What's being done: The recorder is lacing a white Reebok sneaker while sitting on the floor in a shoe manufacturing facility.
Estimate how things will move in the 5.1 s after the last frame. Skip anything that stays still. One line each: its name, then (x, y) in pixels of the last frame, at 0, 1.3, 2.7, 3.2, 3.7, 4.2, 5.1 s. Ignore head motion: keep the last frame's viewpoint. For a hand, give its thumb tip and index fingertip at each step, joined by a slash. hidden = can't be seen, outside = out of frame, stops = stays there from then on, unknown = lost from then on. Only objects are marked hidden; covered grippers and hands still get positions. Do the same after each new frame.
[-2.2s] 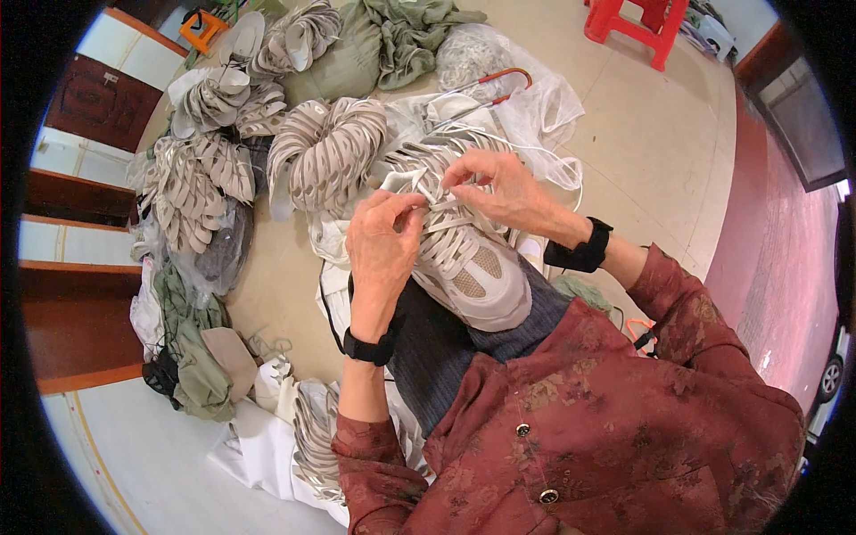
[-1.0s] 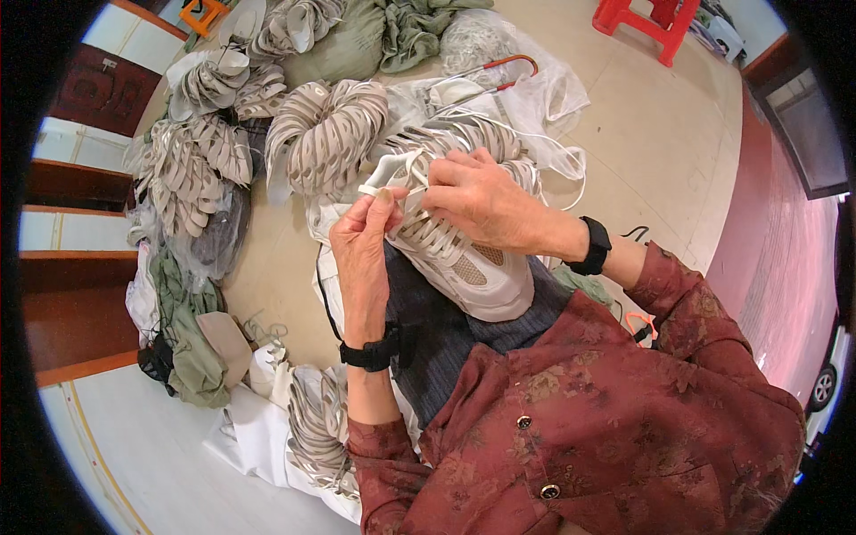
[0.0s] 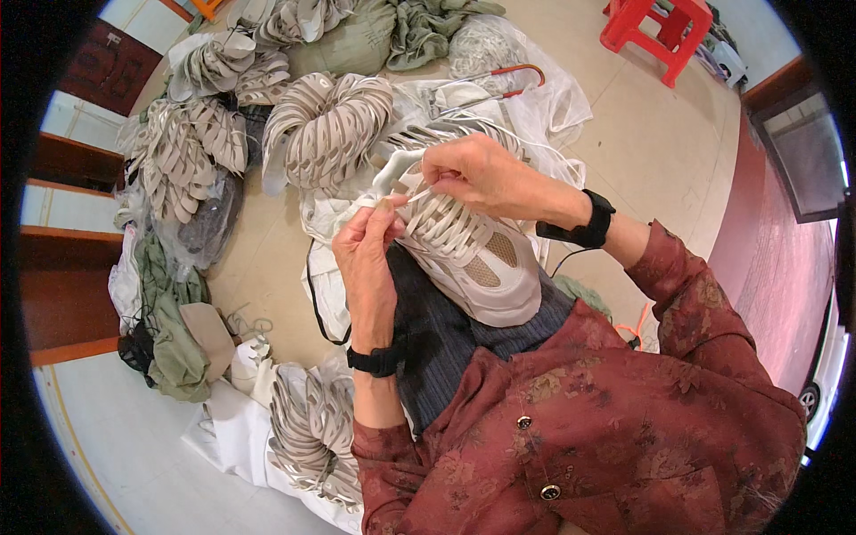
white shoelace: (439, 218) (428, 214) (433, 213) (433, 217) (435, 215) (427, 221) (394, 226)
left hand: (385, 201)/(402, 200) (240, 342)/(244, 328) (218, 374)/(222, 356) (216, 368)/(223, 355) (221, 363)/(231, 346) (212, 359)/(217, 339) (228, 355)/(234, 339)
right hand: (438, 183)/(442, 176) (455, 188)/(443, 184) (464, 192)/(457, 186) (480, 204)/(481, 199) (486, 187)/(472, 171) (453, 206)/(440, 200) (418, 239)/(430, 225)

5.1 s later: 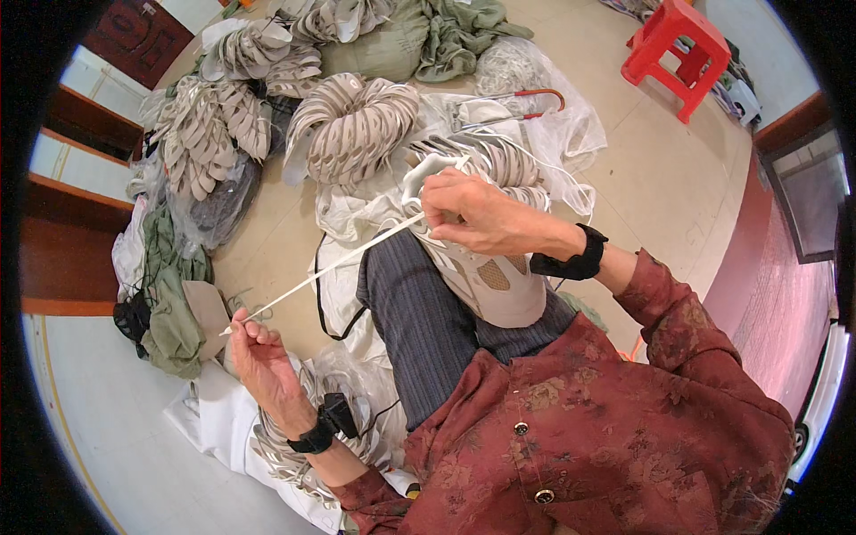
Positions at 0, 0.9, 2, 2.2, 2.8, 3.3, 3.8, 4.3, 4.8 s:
white shoelace: (415, 221) (440, 202) (464, 212) (460, 212) (462, 217) stops
left hand: (232, 326)/(241, 311) (158, 236)/(169, 213) (185, 302)/(202, 278) (303, 257)/(319, 245) (415, 226)/(421, 247) (414, 221)/(413, 234) (417, 218)/(406, 234) (411, 216)/(411, 227) (410, 217)/(410, 226)
right hand: (437, 236)/(449, 224) (462, 199)/(461, 191) (590, 67)/(564, 62) (591, 111)/(575, 106) (579, 170)/(572, 169) (557, 172)/(553, 172) (490, 173)/(492, 179) (485, 178)/(492, 183) (487, 179)/(495, 181)

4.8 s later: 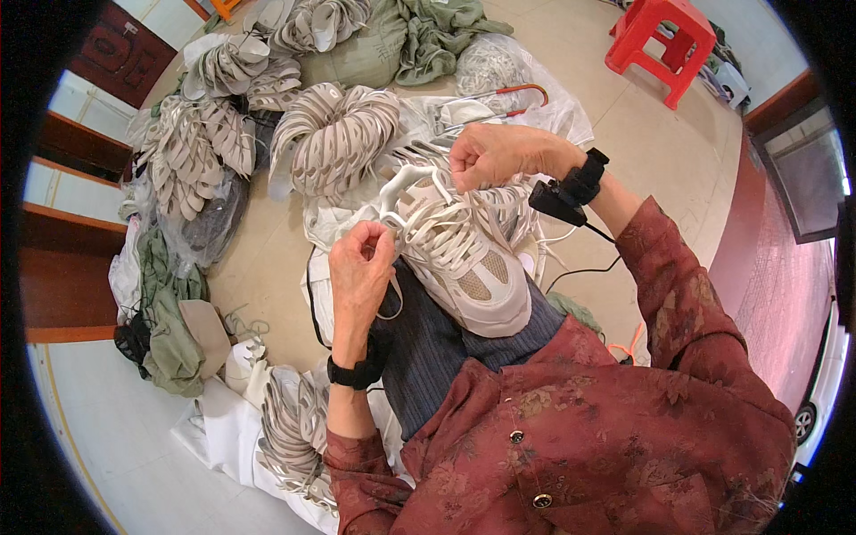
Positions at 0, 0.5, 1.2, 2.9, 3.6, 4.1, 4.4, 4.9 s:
white shoelace: (440, 231) (442, 232) (443, 231) (443, 228) (438, 226) (442, 226) (444, 221) (432, 248)
left hand: (389, 230)/(391, 239) (391, 230)/(392, 238) (393, 230)/(393, 238) (414, 230)/(408, 221) (400, 224)/(395, 217) (398, 245)/(404, 243) (393, 232)/(407, 226) (383, 229)/(381, 231)
right hand: (465, 187)/(474, 188) (459, 184)/(467, 181) (457, 178)/(463, 171) (453, 119)/(454, 129) (451, 114)/(450, 122) (497, 57)/(491, 63) (516, 40)/(508, 45) (416, 208)/(412, 200)

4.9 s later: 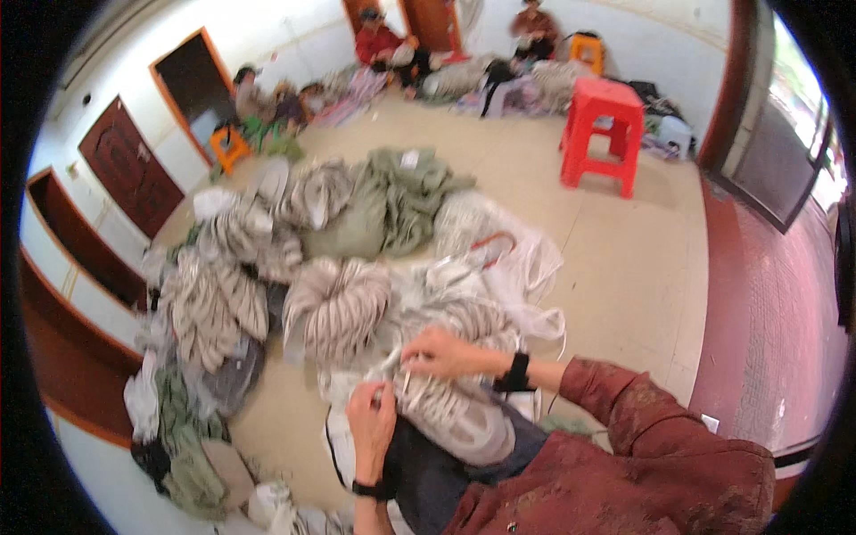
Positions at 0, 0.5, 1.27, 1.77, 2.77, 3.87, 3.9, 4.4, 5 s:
white and beige sneaker upper: (452, 415) (461, 426) (454, 423) (457, 418) (451, 417) (443, 410) (443, 409) (454, 414) (472, 441)
white shoelace: (428, 397) (438, 412) (432, 409) (435, 404) (430, 405) stops
left hand: (387, 387)/(385, 388) (382, 405)/(388, 403) (385, 404)/(392, 400) (388, 402)/(394, 398) (203, 482)/(205, 477) (392, 409)/(387, 387) (393, 407)/(388, 384) (398, 409)/(396, 386) (393, 406)/(385, 389)
right hand: (410, 368)/(407, 361) (405, 376)/(398, 371) (408, 378)/(402, 370) (410, 374)/(404, 367) (409, 372)/(403, 366) (436, 361)/(430, 359) (434, 363)/(427, 360) (423, 373)/(425, 371) (341, 455)/(348, 442)

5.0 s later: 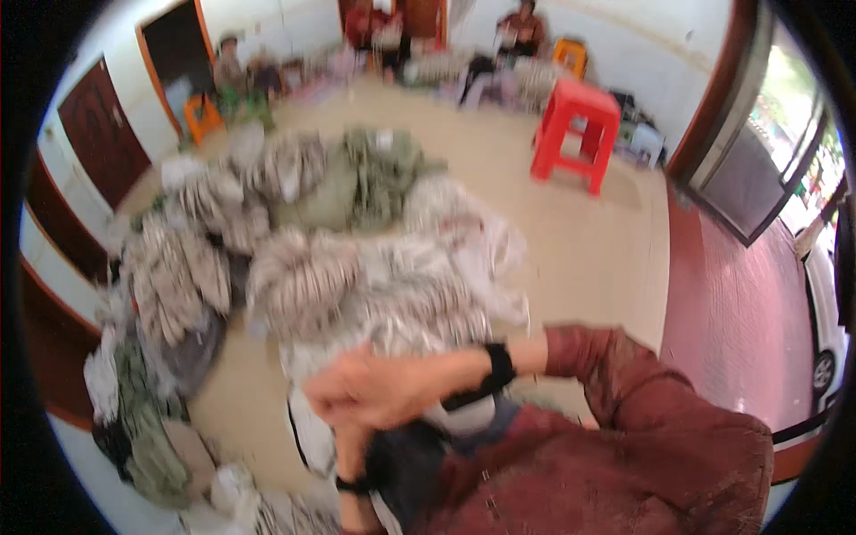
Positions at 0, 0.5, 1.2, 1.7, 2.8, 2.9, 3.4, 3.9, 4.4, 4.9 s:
white and beige sneaker upper: (452, 413) (427, 378) (425, 375) (424, 375) (445, 361) (445, 361) (441, 366) stops
white shoelace: (411, 368) (409, 362) (404, 358) (403, 358) (433, 355) (433, 355) (421, 352) stops
left hand: (367, 382)/(359, 364) (356, 352)/(367, 347) (352, 355)/(364, 350) (338, 369)/(351, 363) (293, 399)/(289, 385) (328, 392)/(329, 379) (384, 373)/(383, 365) (384, 369)/(383, 369) stops
right hand: (328, 425)/(334, 411) (414, 332)/(409, 326) (417, 332)/(414, 331) (413, 328)/(408, 330) (368, 346)/(349, 343) (404, 310)/(395, 313) (414, 344)/(409, 340) (410, 338)/(414, 335) stops

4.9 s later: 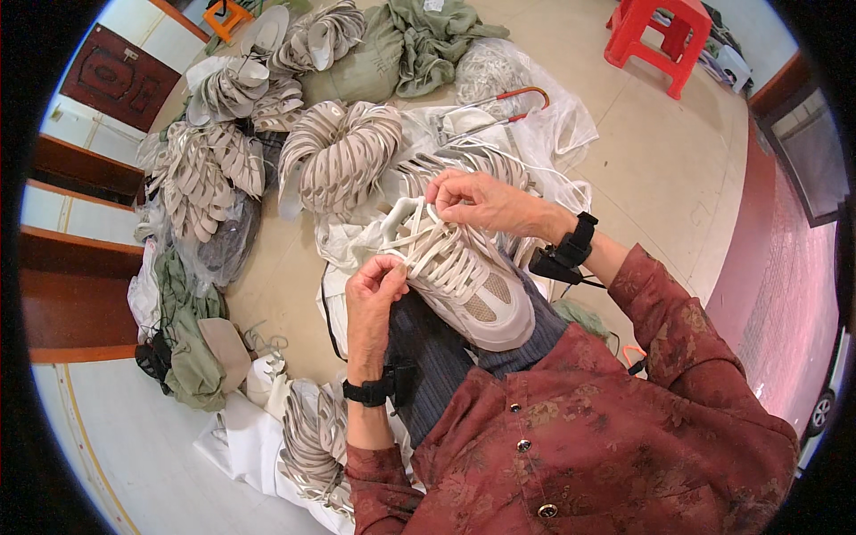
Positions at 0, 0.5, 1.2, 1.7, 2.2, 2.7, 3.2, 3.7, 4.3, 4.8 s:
white and beige sneaker upper: (461, 274) (459, 277) (453, 280) (449, 283) (445, 282) (447, 280) (445, 277) (461, 272) (474, 272) (469, 273)
left hand: (402, 265)/(405, 266) (381, 261)/(381, 244) (393, 262)/(393, 242) (395, 264)/(393, 241) (396, 263)/(395, 241) (395, 264)/(395, 243) (396, 266)/(396, 243) (389, 266)/(388, 246) stops
right hand: (445, 221)/(451, 221) (505, 250)/(499, 248) (492, 299)/(468, 282) (500, 297)/(483, 270) (499, 300)/(479, 269) (497, 306)/(468, 283) (492, 308)/(465, 286) (610, 157)/(604, 153) (520, 193)/(513, 172) (512, 227)/(499, 220)

